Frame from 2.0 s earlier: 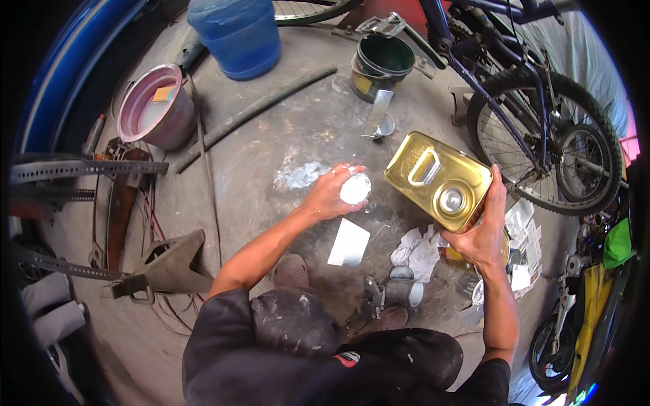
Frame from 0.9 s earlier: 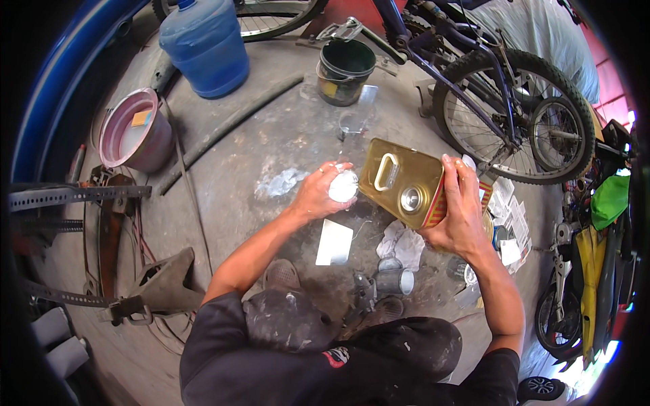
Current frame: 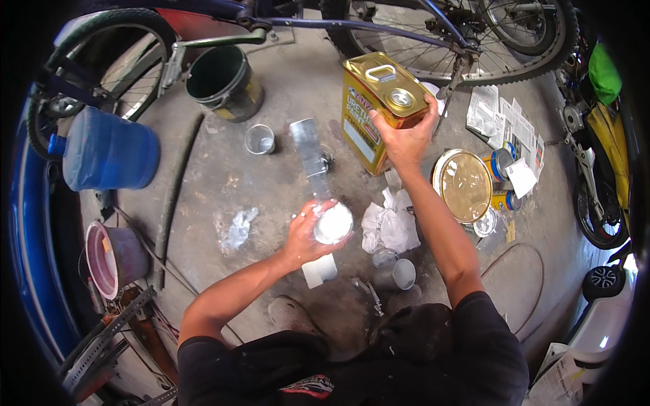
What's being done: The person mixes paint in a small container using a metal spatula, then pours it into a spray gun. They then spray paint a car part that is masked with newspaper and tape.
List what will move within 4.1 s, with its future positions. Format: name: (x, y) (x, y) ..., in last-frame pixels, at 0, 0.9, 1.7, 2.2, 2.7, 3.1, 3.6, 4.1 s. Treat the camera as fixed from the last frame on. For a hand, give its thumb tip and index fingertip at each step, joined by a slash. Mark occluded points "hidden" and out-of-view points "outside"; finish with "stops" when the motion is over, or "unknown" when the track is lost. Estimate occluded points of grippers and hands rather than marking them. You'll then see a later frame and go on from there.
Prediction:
gold rectangular thinner can: (381, 110) (384, 126) stops
plastic paint mixing cup: (332, 223) (368, 218) (361, 213) (358, 207) stops
long metal spatula: (310, 160) (383, 179) (390, 208) (385, 203) (382, 200) (383, 201) (377, 204) (380, 200)
left hand: (348, 237)/(332, 201) (372, 233)/(360, 201) (361, 223)/(357, 199) (358, 217)/(354, 194) stops
right hand: (374, 114)/(424, 95) (365, 195)/(376, 194) (374, 213)/(370, 205) (369, 210)/(370, 203) (369, 209)/(372, 202) (370, 207)/(372, 203) (367, 212)/(371, 209) (368, 208)/(365, 198)

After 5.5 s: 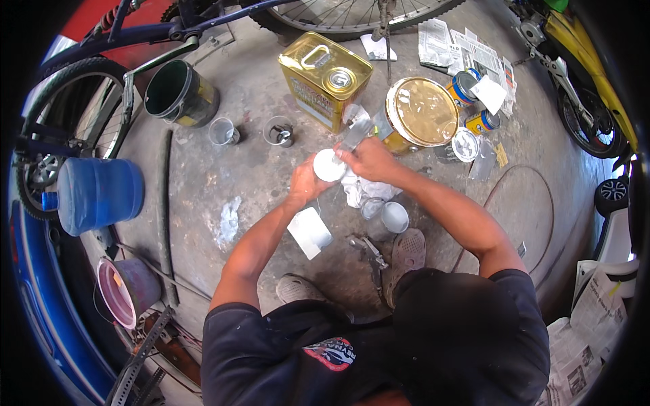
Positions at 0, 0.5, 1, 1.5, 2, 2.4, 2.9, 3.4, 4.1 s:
long metal spatula: (352, 137) (387, 126) (382, 131) (379, 117) (443, 110) (424, 108) stops
metal spray gun with cup: (383, 229) (383, 229) (383, 229) (383, 229) (391, 219) (341, 235) (326, 234) (336, 276) (330, 276)
white paper cone strainer: (489, 94) (489, 94) (489, 94) (489, 94) (489, 94) (488, 90) (526, 85) (325, 213) (311, 235)
left hand: (338, 181)/(324, 155) (338, 181)/(324, 157) (335, 182)/(318, 157) (398, 237)/(376, 192) (400, 233)/(379, 192) (355, 253)/(319, 202) (348, 256)/(292, 198) (350, 235)/(318, 179) (323, 247)/(322, 211)
right hand: (341, 157)/(349, 155) (396, 117)/(388, 116) (394, 121)/(385, 116) (354, 130)/(360, 134) (420, 101)/(432, 104) (483, 86)/(496, 90) (527, 92)/(525, 89) (371, 231)/(353, 229) (355, 276)/(338, 256)

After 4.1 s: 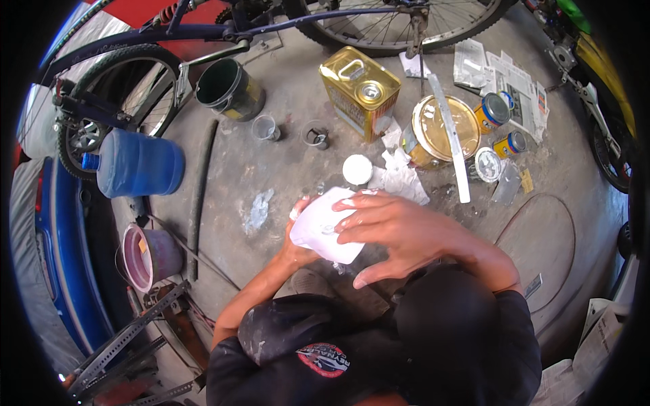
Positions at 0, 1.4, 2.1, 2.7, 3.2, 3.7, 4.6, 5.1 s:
plastic paint mixing cup: (357, 170) (357, 174) (383, 193) (365, 225) (358, 228) (363, 230) (357, 228) (333, 228)
metal spray gun with cup: (340, 267) hidden (336, 269) (335, 277) (331, 281) (334, 279) stops
white paper cone strainer: (328, 224) (296, 238) (341, 225) (347, 233) (342, 236) (348, 234) (350, 232) (346, 229)
left hand: (339, 241)/(344, 209) (285, 241)/(272, 226) (345, 248)/(321, 211) (354, 252)/(332, 210) (355, 251)/(317, 207) (356, 251)/(326, 207) (359, 251)/(335, 207) (355, 248)/(331, 204)
right hand: (359, 264)/(347, 243) (346, 186)/(360, 157) (390, 218)/(369, 161) (393, 233)/(361, 190) (394, 233)/(361, 189) (407, 233)/(369, 190) (403, 228)/(361, 190) (367, 213)/(327, 195)

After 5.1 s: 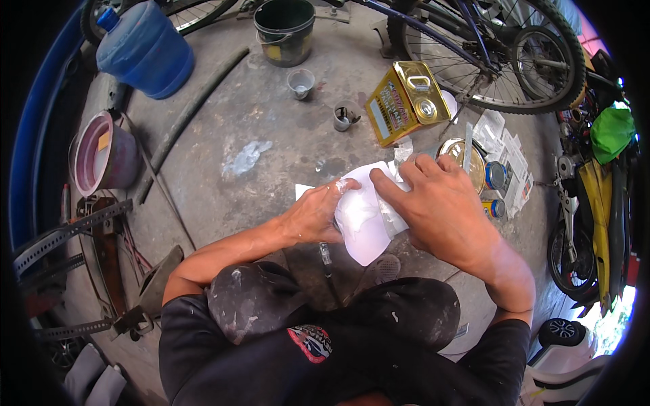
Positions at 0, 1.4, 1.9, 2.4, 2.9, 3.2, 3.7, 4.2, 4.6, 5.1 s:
plastic paint mixing cup: (396, 206) (362, 127) (362, 127) (362, 127) hidden hidden hidden hidden hidden hidden
metal spray gun with cup: (325, 254) (317, 224) (331, 175) (309, 177) (273, 189) (278, 189) (311, 194) (330, 212) (331, 209) (324, 212)
white paper cone strainer: (364, 213) (336, 180) (371, 164) (370, 126) (367, 133) stops
round spray gun cup lid: (377, 221) (377, 221) (377, 221) (377, 221) (377, 221) (377, 221) (384, 206) (343, 198) (342, 193) (335, 200)
left hand: (350, 235)/(358, 184) (332, 206)/(320, 159) (347, 200)/(309, 124) (322, 196)/(284, 130) (290, 203)/(251, 152) (295, 204)/(260, 151) (322, 217)/(299, 152) (341, 231)/(335, 166) (347, 222)/(332, 161) (334, 226)/(329, 169)
right hand: (408, 207)/(384, 174) (380, 167)/(390, 151) (389, 162)/(385, 170) (388, 133)/(387, 144) (385, 140)/(398, 143) (382, 205)/(384, 197) (398, 207)/(399, 196) (361, 221)/(353, 196) (347, 223)/(343, 189) (338, 226)/(340, 183)

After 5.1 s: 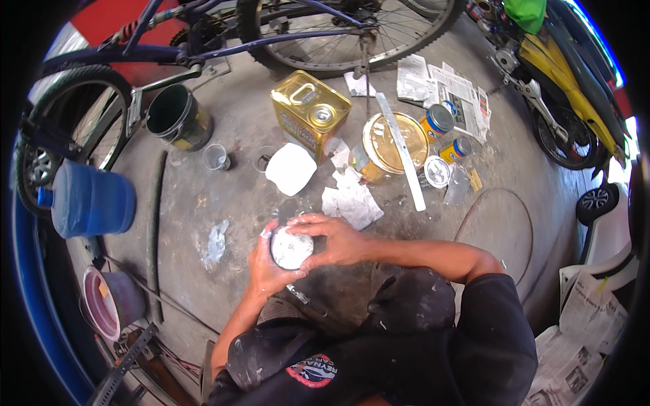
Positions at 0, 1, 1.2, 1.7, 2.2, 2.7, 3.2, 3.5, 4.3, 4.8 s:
metal spray gun with cup: (291, 261) (261, 234) (266, 224) (177, 335) hidden (201, 389) outside (259, 389) (340, 320) (349, 325)
round spray gun cup lid: (291, 248) (250, 208) (254, 194) (85, 318) hidden (121, 353) outside (199, 363) (317, 304) (328, 316)
long rubber air hose: (183, 310) (183, 310) (183, 310) (183, 310) (183, 310) (183, 310) (349, 378) (341, 365) (331, 371) (335, 370)
left hand: (307, 267)/(274, 223) (275, 223)/(249, 179) (279, 212)/(260, 165) (121, 344)/(84, 298) unknown
right hand: (305, 269)/(286, 232) (280, 291)/(263, 248) (280, 267)/(272, 243) (251, 380)/(246, 365) outside outside/(286, 401) outside outside/(306, 405) (352, 343)/(367, 335) (362, 345)/(372, 332)

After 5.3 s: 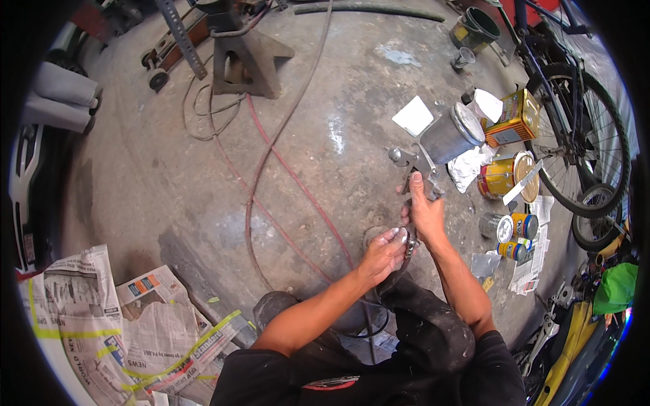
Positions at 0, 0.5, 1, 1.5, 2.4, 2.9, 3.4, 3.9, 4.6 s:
metal spray gun with cup: (433, 151) (433, 151) (427, 149) (446, 151) (358, 92) (330, 90) (323, 94) (320, 97) (278, 151)
round spray gun cup lid: (468, 123) (468, 123) (461, 117) (481, 124) (381, 51) (354, 54) (343, 56) (342, 54) (276, 89)
long rubber air hose: (250, 203) (240, 209) (247, 209) (249, 206) (238, 211) (244, 245) (248, 249) (250, 257) (251, 265)
left hand: (403, 235)/(408, 232) (402, 233)/(407, 235) (402, 235)/(409, 234) (404, 232)/(410, 233) (230, 273)/(212, 249) (349, 356)/(364, 345) (284, 370)/(270, 373) (287, 345)/(271, 345) outside
right hand: (415, 171)/(406, 186) (415, 170)/(403, 190) (408, 174)/(400, 192) (420, 168)/(412, 187) (341, 109)/(337, 115) (314, 112)/(314, 119) (308, 119)/(307, 130) (307, 124)/(305, 135) (267, 187)/(277, 182)

